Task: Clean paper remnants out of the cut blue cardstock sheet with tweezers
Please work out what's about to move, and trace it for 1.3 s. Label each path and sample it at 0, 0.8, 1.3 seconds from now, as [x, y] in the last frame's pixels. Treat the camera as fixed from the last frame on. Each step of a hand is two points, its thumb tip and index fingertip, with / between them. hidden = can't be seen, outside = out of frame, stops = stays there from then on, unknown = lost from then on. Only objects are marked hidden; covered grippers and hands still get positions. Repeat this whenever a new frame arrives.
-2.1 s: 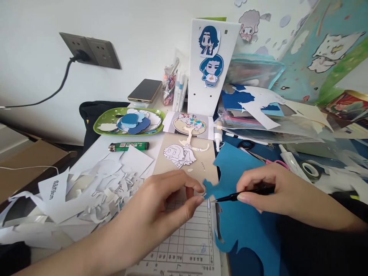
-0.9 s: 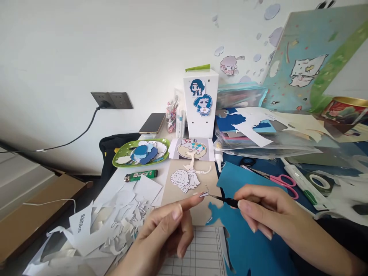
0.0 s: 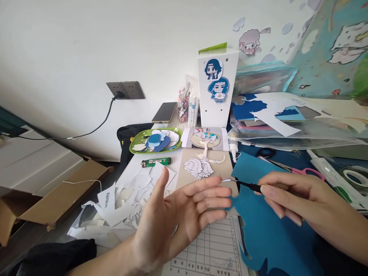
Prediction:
black tweezers: [258, 188] [266, 198] [259, 218]
tiny white paper piece: [227, 180] [234, 182] [229, 196]
left hand: [170, 167]/[223, 180] [217, 226]/[234, 217] [227, 227]/[233, 213]
right hand: [257, 187]/[261, 204] [261, 196]/[273, 218] [255, 212]/[272, 241]

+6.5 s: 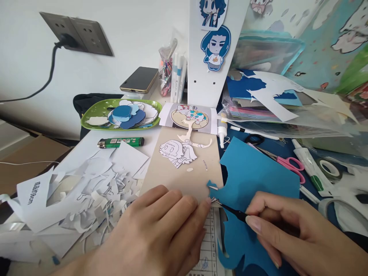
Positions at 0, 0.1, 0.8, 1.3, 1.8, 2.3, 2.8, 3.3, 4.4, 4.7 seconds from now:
black tweezers: hidden [246, 217] [248, 217] [247, 211] [246, 211] [246, 211] [246, 211] [247, 211] [255, 200] [255, 199]
left hand: [202, 225]/[211, 211] [202, 225]/[209, 213] [198, 224]/[204, 215] [200, 220]/[205, 213] [201, 221]/[206, 210] [202, 228]/[212, 211] [202, 226]/[208, 210] [202, 222]/[210, 211] [204, 224]/[212, 208] [206, 222]/[215, 198]

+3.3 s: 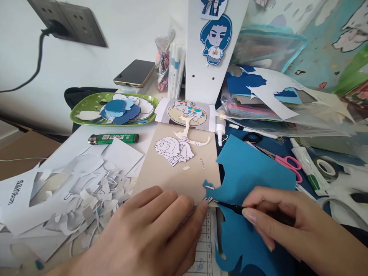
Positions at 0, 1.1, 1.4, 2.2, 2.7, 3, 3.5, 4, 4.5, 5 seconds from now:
black tweezers: [244, 211] [252, 200] [252, 199] [246, 208] [251, 196] [252, 196] [252, 195] [254, 194] [267, 154] [265, 150]
left hand: [198, 223]/[206, 212] [199, 225]/[208, 209] [201, 223]/[211, 198] [198, 225]/[206, 206] [204, 225]/[212, 203] [200, 220]/[211, 195] [186, 224]/[205, 204] [189, 234]/[201, 214] [194, 218]/[198, 209] [182, 272]/[206, 246]
right hand: [236, 212]/[250, 229] [249, 199]/[251, 213] [247, 196]/[247, 209] [241, 207]/[245, 221] [251, 198]/[251, 207] [250, 197]/[248, 204] [251, 196]/[249, 205] [250, 193]/[244, 192] [275, 157]/[267, 157] [269, 151]/[261, 157]

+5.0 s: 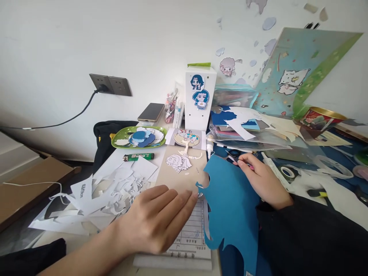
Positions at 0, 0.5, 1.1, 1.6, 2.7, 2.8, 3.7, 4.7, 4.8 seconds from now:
black tweezers: [238, 159] [246, 153] [227, 241] [218, 241] [225, 254] [224, 252] [222, 205] [223, 207] [223, 208]
cut blue cardstock sheet: [231, 205] [228, 205] [229, 200] [230, 202] [228, 204] [227, 203] [225, 201] stops
tiny white paper piece: [200, 186] [200, 186] hidden hidden hidden hidden [195, 210] [196, 210] [198, 212]
left hand: [187, 208]/[197, 200] [197, 194]/[200, 179] [205, 196]/[205, 189] [206, 199]/[208, 188] [206, 200]/[208, 208] [205, 197]/[208, 207] [191, 214]/[195, 215] [190, 211]/[196, 212] [188, 212]/[196, 208]
right hand: [239, 160]/[237, 165] [245, 157]/[242, 159] [215, 200]/[202, 188] [216, 201]/[205, 190] [215, 206]/[205, 200] [212, 208]/[203, 201] [218, 204]/[216, 210] [219, 206]/[217, 210] [219, 208]/[216, 212]

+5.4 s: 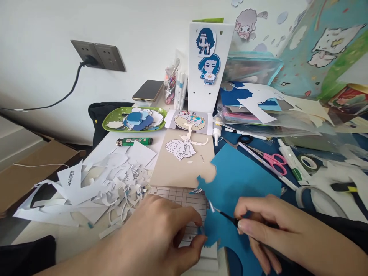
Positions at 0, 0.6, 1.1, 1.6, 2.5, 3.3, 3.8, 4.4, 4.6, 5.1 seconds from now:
black tweezers: [239, 224] [241, 208] [238, 206] [231, 207] [225, 205] [266, 168] [263, 166] [271, 173] [234, 193] [221, 202]
cut blue cardstock sheet: [239, 199] [241, 202] [239, 197] [239, 197] [239, 197] [239, 197] [238, 214] [235, 215] [223, 212] [216, 205]
tiny white paper piece: [212, 206] [213, 194] [210, 188] [203, 183] [202, 186] [239, 142] [221, 139] [242, 142] [193, 176] [191, 188]
left hand: [195, 236]/[198, 240] [200, 229]/[205, 232] [193, 204]/[197, 208] [192, 199]/[202, 198] [190, 195]/[207, 198] [183, 199]/[199, 196] [193, 187]/[196, 178] [199, 195]/[204, 188] [187, 183]/[193, 175] [189, 180]/[193, 170]
right hand: [234, 222]/[242, 238] [234, 206]/[248, 225] [229, 203]/[237, 218] [220, 197]/[230, 219] [218, 199]/[231, 223] [257, 154]/[253, 167] [254, 156]/[248, 166] [258, 158]/[252, 172] [223, 190]/[229, 206] [210, 196]/[221, 215]

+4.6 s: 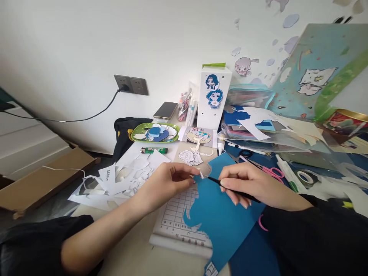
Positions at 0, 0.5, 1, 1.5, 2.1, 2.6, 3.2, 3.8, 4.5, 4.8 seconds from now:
black tweezers: [231, 189] [223, 199] [219, 200] [223, 197] [221, 202] [222, 201] [227, 213] [223, 210] stops
cut blue cardstock sheet: [224, 209] [219, 202] [216, 199] [216, 198] [216, 198] [216, 197] [221, 195] [226, 199] stops
tiny white paper piece: [202, 175] [199, 188] [199, 187] [202, 185] [199, 188] [200, 186] [201, 188] [200, 191] stops
left hand: [197, 181]/[201, 176] [198, 179]/[201, 172] [199, 180]/[202, 175] [201, 179]/[203, 176] [200, 184]/[203, 173] [198, 184]/[202, 172] [198, 195]/[205, 171] [191, 200]/[209, 176] [200, 191]/[202, 197] [199, 189]/[199, 201]
right hand: [223, 185]/[228, 199] [214, 194]/[223, 210] [214, 197]/[221, 215] [217, 193]/[223, 211] [213, 197]/[221, 215] [214, 194]/[222, 215] [212, 201]/[219, 223] [215, 206]/[222, 223] [212, 207]/[223, 221] [211, 208]/[221, 222]

